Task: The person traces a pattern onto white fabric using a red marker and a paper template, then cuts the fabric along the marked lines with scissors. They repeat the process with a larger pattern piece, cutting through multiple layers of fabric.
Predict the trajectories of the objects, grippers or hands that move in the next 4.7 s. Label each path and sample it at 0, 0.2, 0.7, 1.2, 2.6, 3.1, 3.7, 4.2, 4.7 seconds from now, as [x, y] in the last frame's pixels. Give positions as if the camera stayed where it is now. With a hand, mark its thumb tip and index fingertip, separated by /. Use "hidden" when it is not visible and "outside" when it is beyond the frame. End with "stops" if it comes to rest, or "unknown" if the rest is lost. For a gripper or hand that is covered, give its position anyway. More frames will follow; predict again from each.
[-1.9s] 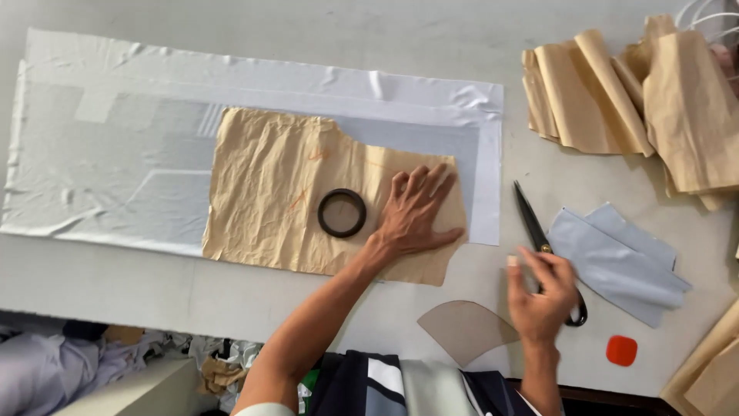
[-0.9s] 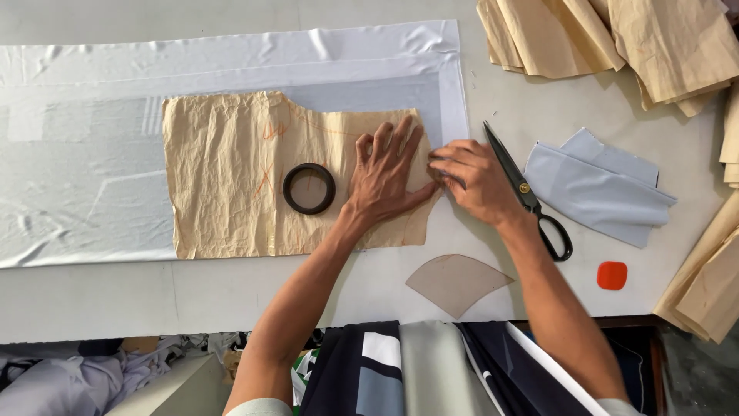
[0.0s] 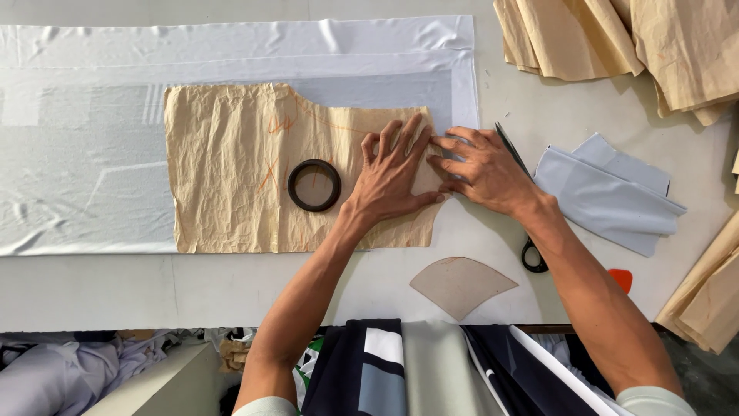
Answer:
black tailor's scissors: [525, 199] [525, 199] [525, 199] [525, 199] [525, 199] [568, 200] [512, 270] [491, 245] [487, 241]
left hand: [442, 202]/[427, 133] [441, 202]/[427, 132] [360, 142]/[349, 107] [209, 122]/[182, 103] [432, 197]/[431, 134] [443, 195]/[436, 132] stops
right hand: [438, 190]/[430, 163] [442, 193]/[430, 162] [446, 193]/[424, 148] [446, 190]/[427, 145] [512, 215]/[524, 194] [530, 253]/[550, 229] [500, 349]/[502, 297] [475, 317]/[479, 277] [472, 317]/[479, 275]

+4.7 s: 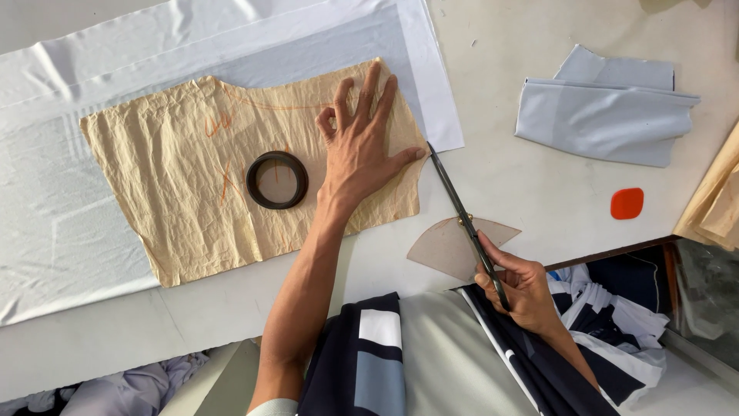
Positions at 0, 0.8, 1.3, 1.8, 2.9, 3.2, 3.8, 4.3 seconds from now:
black tailor's scissors: [468, 222] [466, 208] [464, 195] [461, 183] [452, 162] [447, 153] [440, 142] [437, 132]
left hand: [427, 153]/[395, 82] [427, 154]/[396, 80] [425, 154]/[396, 79] [426, 153]/[396, 79] [425, 152]/[390, 74] [426, 151]/[386, 70] [428, 154]/[375, 62] [428, 152]/[376, 61]
right hand: [478, 280]/[479, 232] [473, 268]/[477, 222] [469, 259]/[477, 213] [463, 247]/[472, 201] [455, 227]/[464, 180] [450, 218]/[458, 172] [441, 207]/[449, 163] [441, 199]/[444, 153]

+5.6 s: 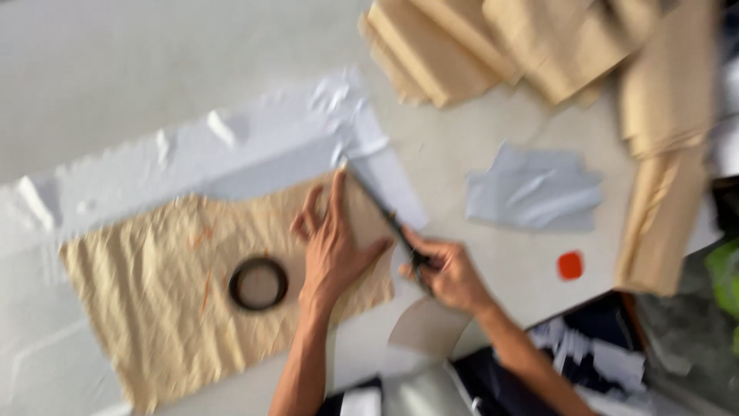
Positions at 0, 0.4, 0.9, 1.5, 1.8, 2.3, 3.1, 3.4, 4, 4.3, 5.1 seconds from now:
black tailor's scissors: [393, 221] [395, 218] [407, 212] [432, 155] [425, 142] [425, 139] [413, 139] [411, 141] [395, 147] [385, 151] [365, 159]
left hand: [393, 245]/[339, 172] [379, 223]/[348, 176] [346, 213]/[355, 186] [340, 220]/[352, 188] [333, 220]/[347, 185] [334, 215]/[347, 187] [332, 215]/[345, 188] [331, 215]/[345, 189] [338, 210]/[343, 189] stops
right hand: [403, 267]/[404, 226] [400, 265]/[402, 223] [438, 247]/[417, 216] [487, 162]/[449, 148] [477, 143]/[442, 135] [482, 140]/[441, 128] [473, 140]/[430, 127] [469, 143]/[426, 130] [452, 150]/[410, 136] [441, 155]/[401, 140] [420, 164]/[382, 149]

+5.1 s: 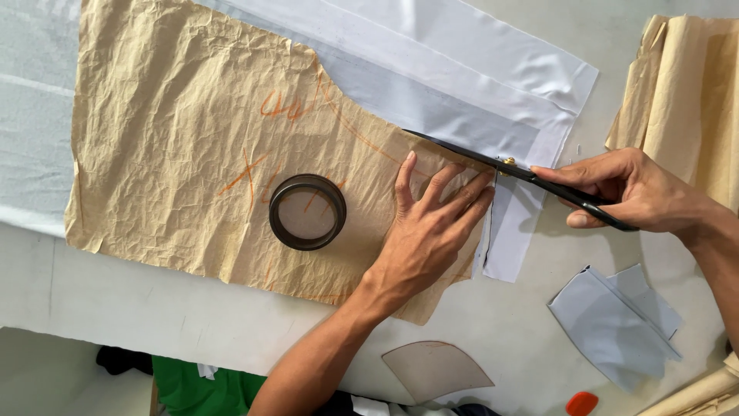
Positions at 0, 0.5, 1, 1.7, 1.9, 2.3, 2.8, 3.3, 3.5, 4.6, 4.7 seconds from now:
black tailor's scissors: [510, 169] [500, 169] [494, 172] [487, 171] [482, 166] [479, 167] [470, 165] [461, 165] [456, 164] [426, 174] [423, 174]
left hand: [459, 210]/[488, 192] [457, 210]/[487, 192] [389, 168]/[389, 162] [381, 178]/[370, 147] [387, 184]/[364, 149] [357, 145]/[352, 144] [335, 122]/[336, 127] [325, 116]/[321, 93] [323, 113]/[315, 94] [324, 107]/[317, 84] [324, 106]/[317, 84]
right hand: [570, 228]/[538, 175] [557, 231]/[527, 178] [553, 232]/[523, 180] [541, 232]/[513, 176] [536, 229]/[509, 172] [530, 232]/[506, 174] [521, 231]/[498, 172] [507, 234]/[487, 173] [498, 236]/[480, 171] [451, 250]/[450, 188] [447, 251]/[448, 190]

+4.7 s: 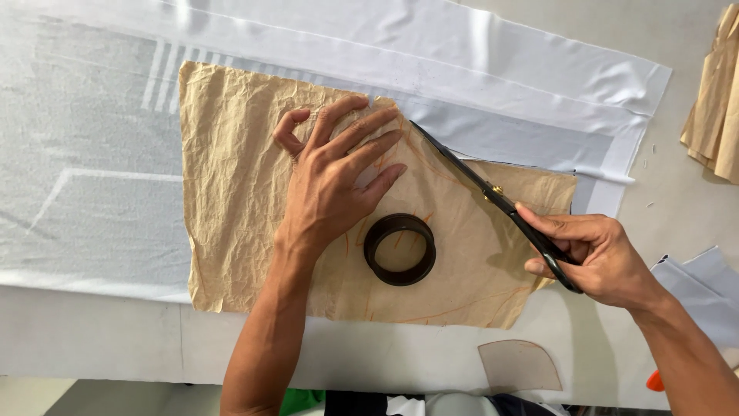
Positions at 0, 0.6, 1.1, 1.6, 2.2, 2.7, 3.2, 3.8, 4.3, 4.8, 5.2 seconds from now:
black tailor's scissors: [493, 194] [482, 195] [472, 192] [465, 193] [447, 179] [430, 153] [417, 113] [396, 72] [483, 165] [583, 109] [496, 138]
curved white fabric offcut: hidden hidden hidden hidden hidden hidden hidden [523, 98] [523, 98] [612, 45] [592, 13]
left hand: [407, 157]/[401, 140] [405, 156]/[396, 135] [402, 159]/[394, 136] [401, 156]/[395, 134] [394, 152]/[394, 139] [398, 156]/[396, 146] [399, 160]/[396, 140] [391, 159]/[390, 140] [373, 156]/[376, 144] [73, 303]/[43, 307] [50, 356]/[10, 363]
right hand: [528, 267]/[521, 208] [506, 268]/[505, 209] [496, 270]/[495, 209] [485, 268]/[485, 210] [456, 256]/[465, 198] [436, 233]/[447, 177] [426, 193]/[439, 142] [406, 149]/[418, 96] [515, 241]/[509, 181] [611, 183]/[609, 129] [556, 196]/[520, 147]

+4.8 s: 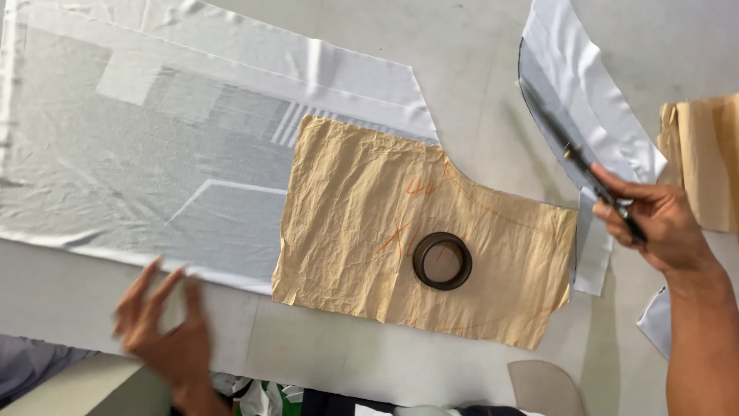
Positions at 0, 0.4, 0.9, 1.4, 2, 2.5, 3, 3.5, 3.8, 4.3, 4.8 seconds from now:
black tailor's scissors: [575, 156] [513, 175] [498, 160] [478, 152] [452, 145] [433, 136] [410, 127] [387, 121] [384, 121] [363, 113] [336, 107]
curved white fabric offcut: [589, 116] [576, 95] stops
left hand: [193, 273]/[180, 269] [158, 321]/[116, 331] [159, 319]/[118, 330] [162, 318]/[119, 329] [163, 318]/[117, 329] [165, 317]/[117, 331] [160, 318]/[113, 330] stops
right hand: [603, 209]/[596, 170] [562, 214]/[531, 183] [548, 198]/[521, 163] [527, 191]/[501, 153] [499, 182]/[476, 146] [477, 173]/[454, 139] [454, 164]/[432, 130] [433, 156]/[412, 128] [428, 157]/[407, 125] [408, 147]/[388, 116] [379, 141]/[360, 109]

